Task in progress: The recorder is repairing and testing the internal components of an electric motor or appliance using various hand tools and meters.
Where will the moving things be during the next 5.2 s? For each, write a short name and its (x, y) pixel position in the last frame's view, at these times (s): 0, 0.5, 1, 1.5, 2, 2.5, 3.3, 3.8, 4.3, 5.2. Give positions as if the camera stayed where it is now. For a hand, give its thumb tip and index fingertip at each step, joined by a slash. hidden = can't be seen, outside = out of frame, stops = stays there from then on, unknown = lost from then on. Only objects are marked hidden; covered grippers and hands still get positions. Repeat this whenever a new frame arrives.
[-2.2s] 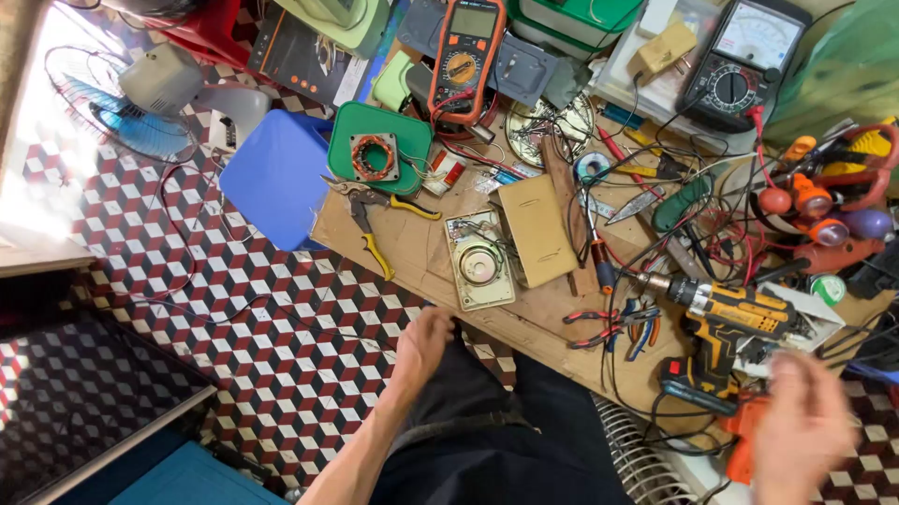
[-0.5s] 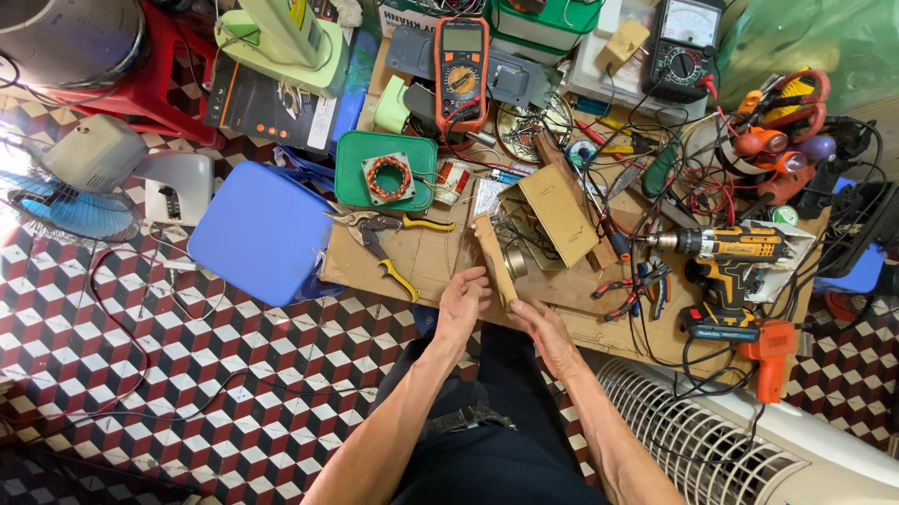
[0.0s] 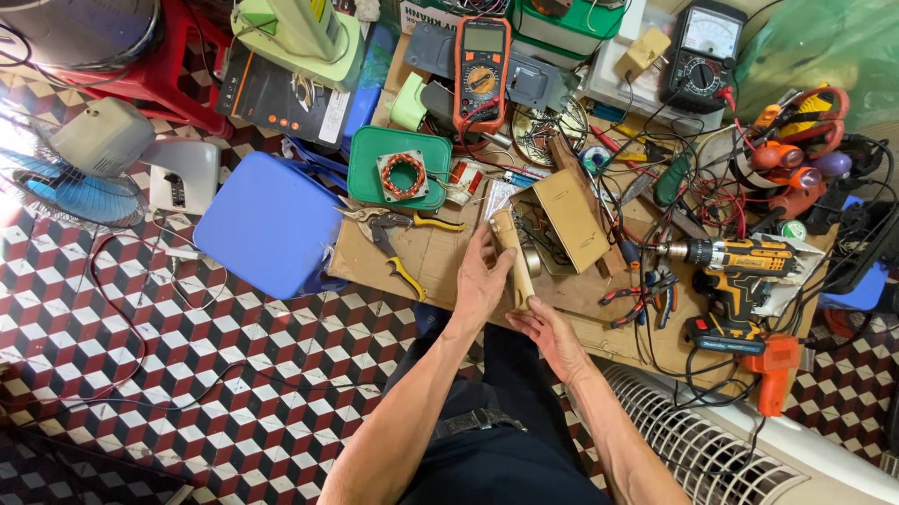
left hand: (512, 252)/(486, 223) (484, 223)/(488, 232) (503, 211)/(483, 234) (501, 216)/(483, 242) (495, 219)/(489, 248) (492, 219)/(481, 247) (494, 215)/(481, 239) (492, 217)/(478, 240) (492, 219)/(478, 242) (476, 242)/(478, 249)

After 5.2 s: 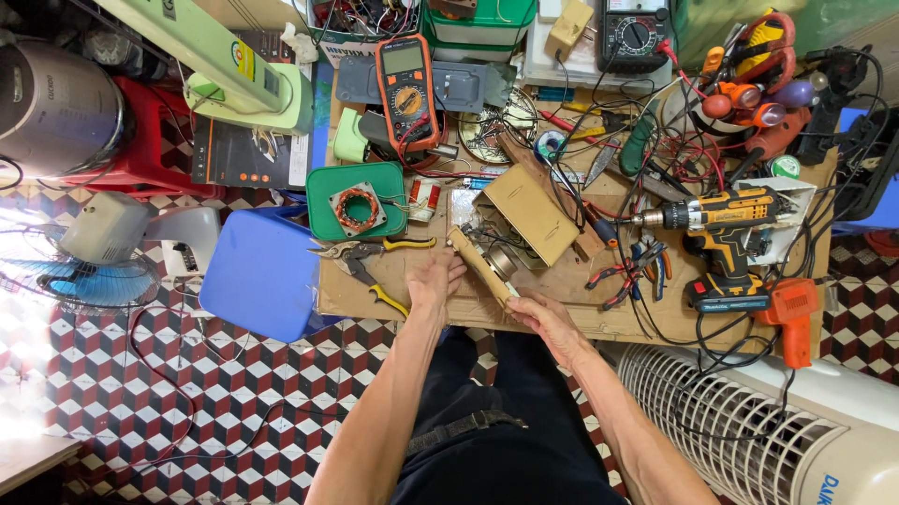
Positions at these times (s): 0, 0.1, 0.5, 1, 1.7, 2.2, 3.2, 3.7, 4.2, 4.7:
left hand: (448, 250)/(454, 255) (451, 253)/(456, 255) (452, 253)/(454, 253) (455, 253)/(451, 251) (453, 253)/(456, 253) (453, 253)/(457, 252) (448, 244)/(452, 224) (450, 245)/(460, 223) (455, 247)/(463, 224) (460, 246)/(468, 223)
right hand: (516, 301)/(506, 300) (516, 302)/(506, 300) (517, 300)/(506, 302) (519, 301)/(507, 301) (521, 301)/(509, 302) (521, 303)/(510, 304) (517, 307)/(505, 306) (533, 297)/(517, 292) (536, 300)/(525, 296) (540, 296)/(531, 296)

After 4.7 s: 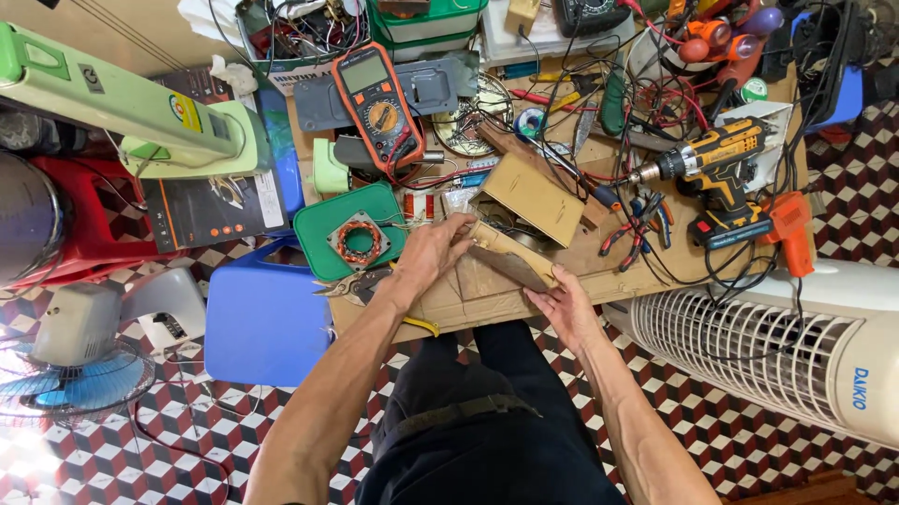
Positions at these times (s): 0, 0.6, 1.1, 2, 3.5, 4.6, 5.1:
black power cord: hidden hidden hidden hidden hidden (808, 148) (864, 85)
left hand: (470, 242)/(471, 216) (469, 243)/(471, 218) (468, 246)/(469, 222) (464, 250)/(464, 228) (460, 249)/(460, 224) (458, 245)/(455, 215) (789, 134)/(769, 141)
right hand: (558, 269)/(545, 270) (559, 270)/(543, 269) (559, 274)/(541, 273) (552, 277)/(540, 271) (552, 274)/(542, 264) (550, 295)/(583, 252) (856, 97)/(850, 94)

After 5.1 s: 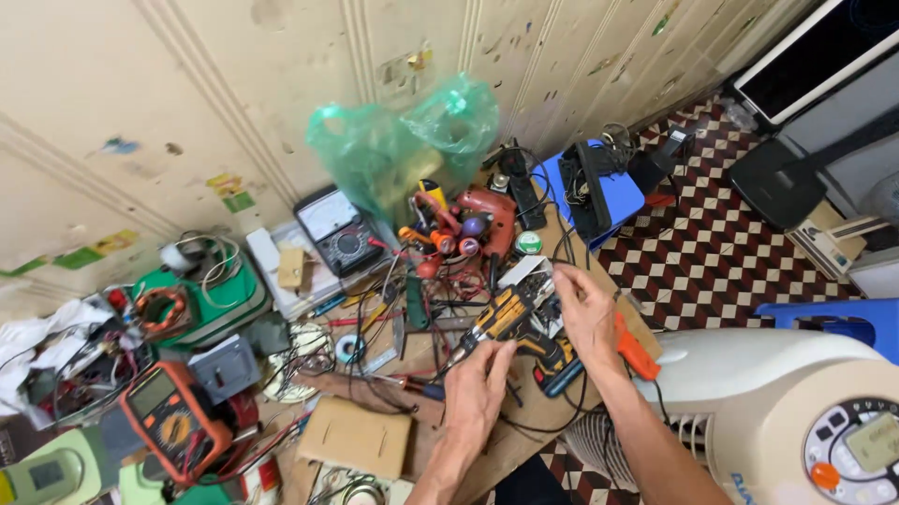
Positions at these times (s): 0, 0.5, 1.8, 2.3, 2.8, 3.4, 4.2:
black power cord: (559, 267) (561, 187) (556, 164) (641, 243) (680, 419) (751, 359) (436, 321)
left hand: (507, 345)/(504, 346) (541, 244)/(536, 232) (539, 255)/(534, 236) (636, 263)/(642, 270) (624, 474)/(619, 449) outside outside
right hand: (555, 281)/(557, 271) (566, 160)/(563, 164) (550, 126)/(550, 125) (617, 164)/(616, 160) (661, 290)/(638, 273) (657, 448)/(642, 467) (456, 354)/(464, 332)

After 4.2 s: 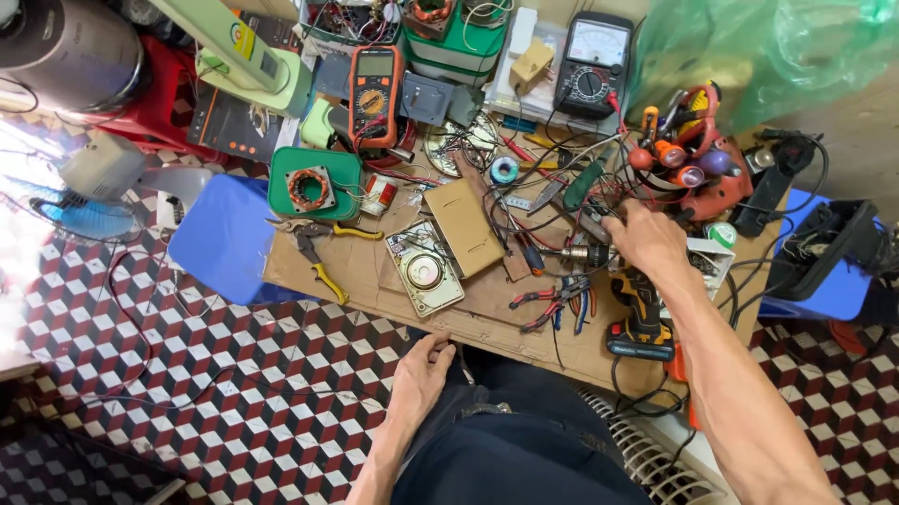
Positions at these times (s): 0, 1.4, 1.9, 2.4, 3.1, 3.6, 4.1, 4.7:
beige device panel with round speaker: (424, 268) (424, 268) (424, 268) (445, 255) (435, 258) (434, 266) (434, 261) (435, 259)
orange-handled cutting pliers: (584, 300) (584, 300) (584, 300) (602, 287) (593, 291) (574, 296) (421, 264) (419, 267)
black power cord: (604, 196) (644, 192) stops
left hand: (449, 349)/(444, 334) (407, 220)/(408, 213) (414, 224)/(416, 214) (419, 226)/(419, 216) (408, 233)/(408, 230) (411, 245)/(416, 247) (411, 245)/(415, 251) (419, 250)/(424, 251)
right hand: (607, 222)/(625, 217) (554, 346)/(556, 342) (564, 284)/(589, 294) (604, 292)/(610, 291) (597, 300)/(619, 294) (581, 336)/(585, 329) (422, 268)/(412, 286) (421, 274)/(416, 283)

